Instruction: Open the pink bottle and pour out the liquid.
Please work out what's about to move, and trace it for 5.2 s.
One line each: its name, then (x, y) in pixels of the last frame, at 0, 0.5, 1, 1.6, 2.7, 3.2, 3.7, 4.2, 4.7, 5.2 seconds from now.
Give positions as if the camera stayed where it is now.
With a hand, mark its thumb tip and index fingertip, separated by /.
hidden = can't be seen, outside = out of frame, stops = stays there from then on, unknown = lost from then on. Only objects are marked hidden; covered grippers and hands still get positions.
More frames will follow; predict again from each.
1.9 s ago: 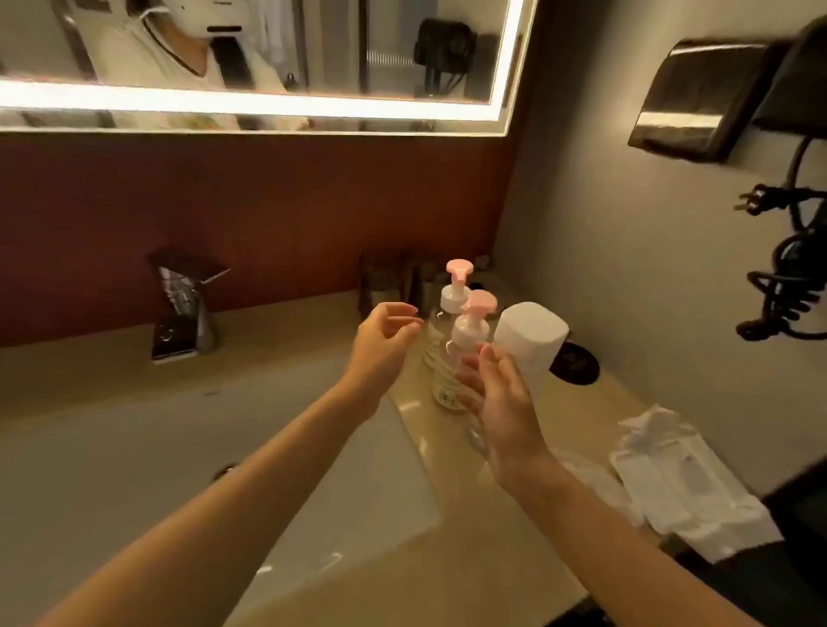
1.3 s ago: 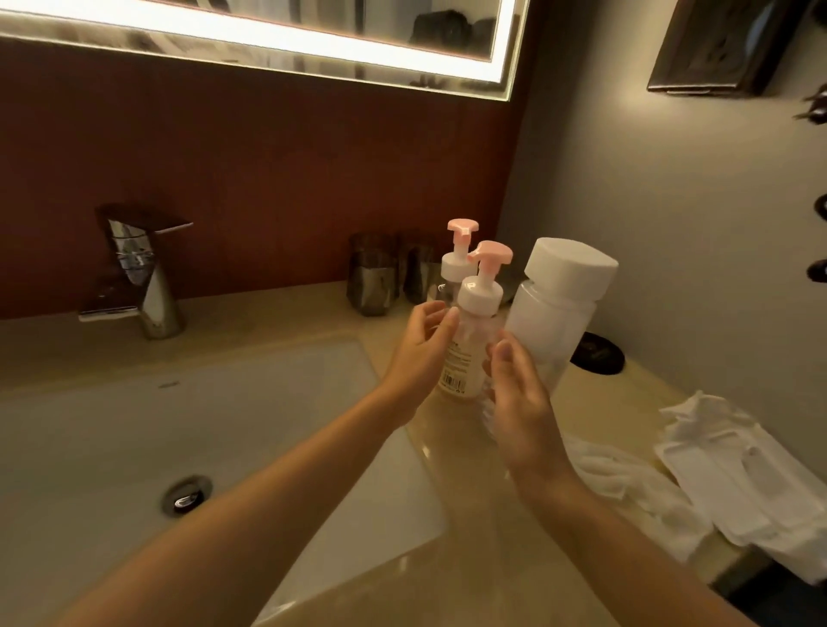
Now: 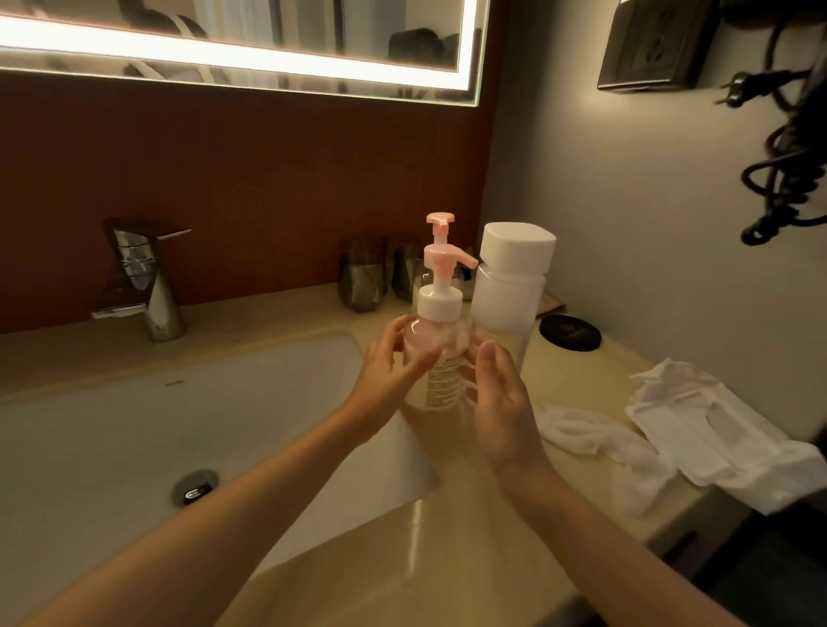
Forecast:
pink soap bottle: (434, 366) (449, 481) (447, 511) (448, 508) (450, 504) (448, 503) (449, 496) stops
pink pump head: (442, 281) (464, 380) (462, 400) stops
left hand: (453, 340)/(425, 311) (476, 491)/(449, 398) (475, 532)/(444, 429) (477, 532)/(456, 451) (474, 535)/(453, 448) (479, 536)/(454, 448) (476, 533)/(447, 436) stops
right hand: (482, 343)/(456, 322) (403, 420)/(459, 331) (409, 425)/(448, 360) (409, 421)/(466, 365) (422, 419)/(452, 357) (417, 424)/(455, 369) (425, 423)/(466, 369) (423, 419)/(468, 368) (428, 414)/(466, 351) (432, 417)/(453, 367)

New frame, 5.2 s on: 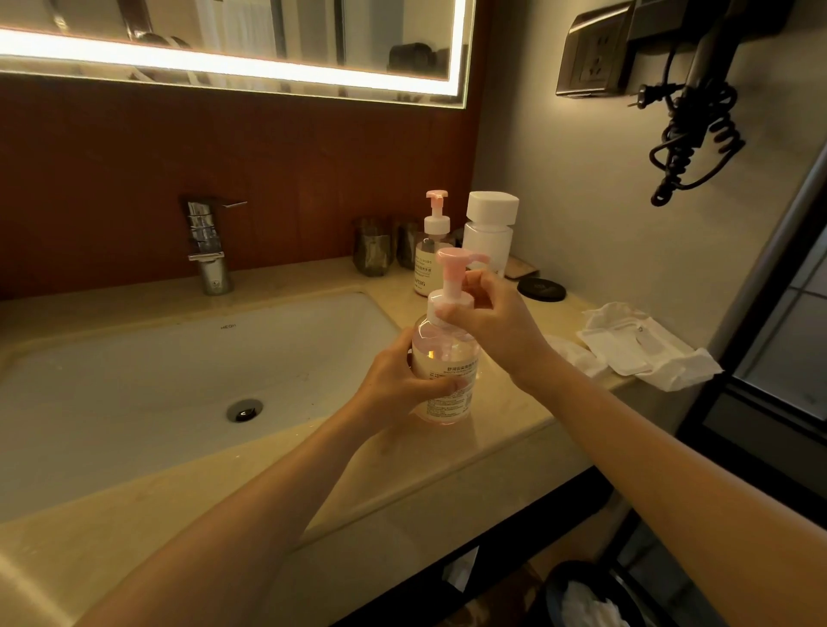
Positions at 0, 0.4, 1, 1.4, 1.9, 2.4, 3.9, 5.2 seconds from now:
pink soap bottle: (446, 372) (445, 372) (445, 372) (446, 372) (446, 372) (445, 369) (480, 365) (480, 365)
pink pump head: (452, 282) (452, 282) (452, 282) (453, 281) (453, 280) (547, 217) (508, 317) hidden
pink soap bottle: (428, 265) (428, 265) (428, 265) (428, 265) (428, 265) (428, 265) (436, 261) (427, 380)
pink pump head: (437, 212) (437, 212) (437, 212) (437, 212) (437, 212) (437, 212) (438, 210) (435, 287)
left hand: (464, 381)/(444, 329) (462, 381)/(445, 331) (467, 381)/(443, 330) (466, 384)/(447, 331) (466, 384)/(446, 333) (463, 383)/(445, 326) (447, 260)/(407, 231) (448, 370)/(415, 317)
right hand: (435, 296)/(447, 272) (426, 305)/(450, 268) (433, 295)/(434, 264) (434, 299)/(440, 266) (427, 298)/(441, 264) (521, 211)/(526, 205) (519, 267)/(509, 288) (406, 285)/(446, 255)

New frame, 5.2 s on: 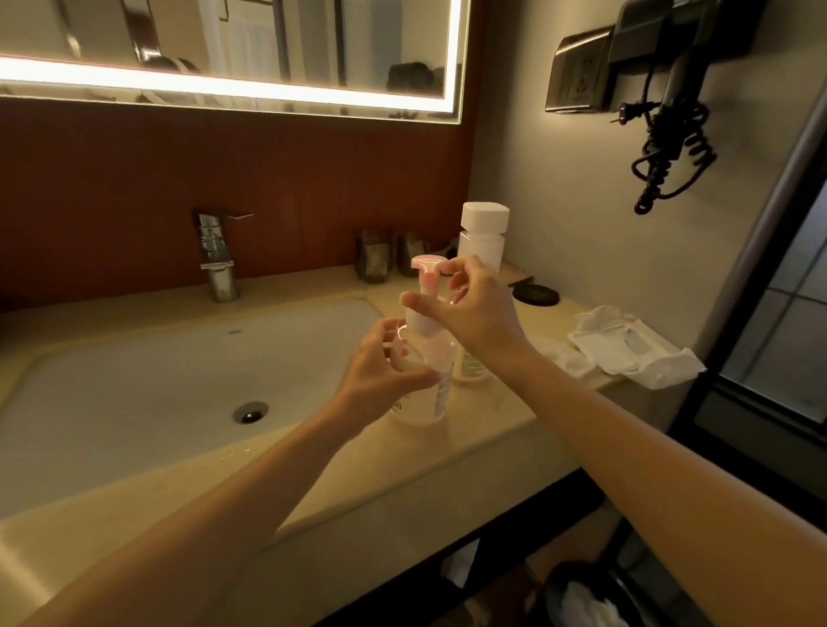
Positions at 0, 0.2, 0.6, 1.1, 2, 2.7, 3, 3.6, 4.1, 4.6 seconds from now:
left hand: (443, 367)/(412, 319) (457, 375)/(425, 322) (452, 376)/(421, 333) (452, 376)/(421, 337) (451, 378)/(419, 342) stops
right hand: (403, 288)/(440, 261) (414, 300)/(442, 274) (417, 298)/(442, 270) (421, 302)/(444, 278) (415, 307)/(443, 270) (419, 314)/(431, 276) (421, 304)/(440, 266) (418, 300)/(434, 274) (413, 302)/(440, 273) (412, 304)/(447, 268)

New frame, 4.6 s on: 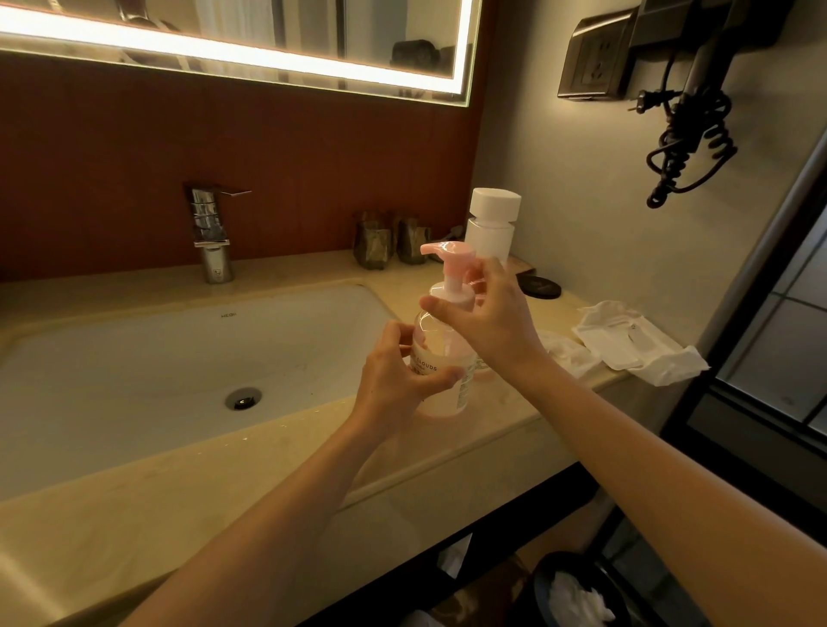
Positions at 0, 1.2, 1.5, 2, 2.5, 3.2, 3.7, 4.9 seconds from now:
pink soap bottle: (445, 365) (445, 365) (444, 365) (445, 364) (445, 365) (443, 364) (444, 364) (480, 362)
pink pump head: (454, 277) (452, 280) (453, 279) (452, 278) (455, 279) (456, 279) (455, 279) (589, 302)
left hand: (461, 368)/(427, 336) (462, 371)/(426, 336) (462, 370)/(426, 337) (461, 369)/(425, 335) (462, 370)/(426, 335) (460, 370)/(425, 336) (460, 368)/(425, 334) (499, 374)/(460, 336)
right hand: (423, 291)/(459, 255) (447, 288)/(449, 261) (432, 296)/(461, 262) (436, 296)/(455, 264) (437, 298)/(452, 265) (428, 298)/(461, 263) (433, 299)/(460, 261) (573, 291)/(578, 299)

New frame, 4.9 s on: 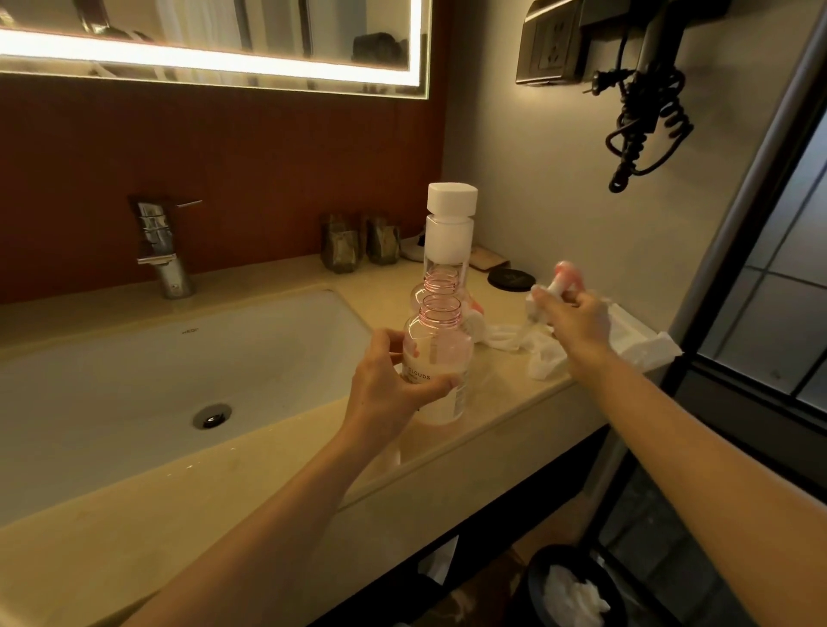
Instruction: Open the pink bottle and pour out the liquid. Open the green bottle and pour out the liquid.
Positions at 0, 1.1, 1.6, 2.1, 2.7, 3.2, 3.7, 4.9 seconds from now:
pink soap bottle: (437, 367) (450, 331) (450, 331) hidden hidden hidden hidden hidden
pink pump head: (553, 295) (504, 331) (504, 331) hidden hidden hidden hidden hidden
left hand: (457, 378)/(416, 341) (426, 327)/(382, 293) (5, 350)/(9, 344) unknown
right hand: (535, 285)/(542, 292) (507, 237)/(504, 243) (140, 276)/(144, 290) outside unknown

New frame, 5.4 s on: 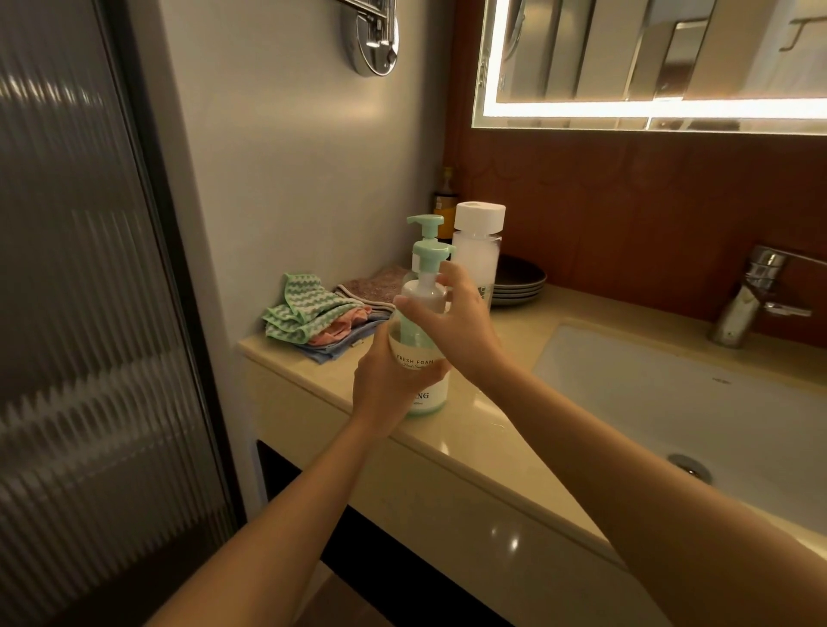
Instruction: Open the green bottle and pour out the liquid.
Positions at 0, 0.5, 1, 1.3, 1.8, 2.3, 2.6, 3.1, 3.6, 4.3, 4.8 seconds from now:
green soap bottle: (419, 366) (419, 366) (421, 367) (421, 367) (421, 366) (421, 367) (420, 366) (420, 366) (414, 352) (362, 321) (362, 321)
green pump head: (426, 275) (424, 275) (424, 276) (422, 276) (425, 276) (426, 276) (424, 276) (424, 276) (584, 213) (493, 352) (484, 349)
left hand: (449, 361)/(411, 319) (451, 361)/(408, 320) (449, 361)/(410, 323) (452, 361)/(413, 323) (451, 361)/(412, 326) (450, 361)/(411, 324) (450, 363)/(410, 326) (449, 360)/(411, 325) (441, 356)/(405, 321) (445, 322)/(410, 288) (454, 309)/(392, 281)
right hand: (398, 294)/(429, 258) (393, 289)/(424, 264) (396, 283)/(431, 264) (410, 280)/(429, 245) (398, 280)/(432, 256) (398, 286)/(434, 263) (408, 286)/(423, 257) (401, 298)/(426, 257) (562, 198)/(572, 209) (492, 333)/(499, 357) (485, 339)/(500, 340)

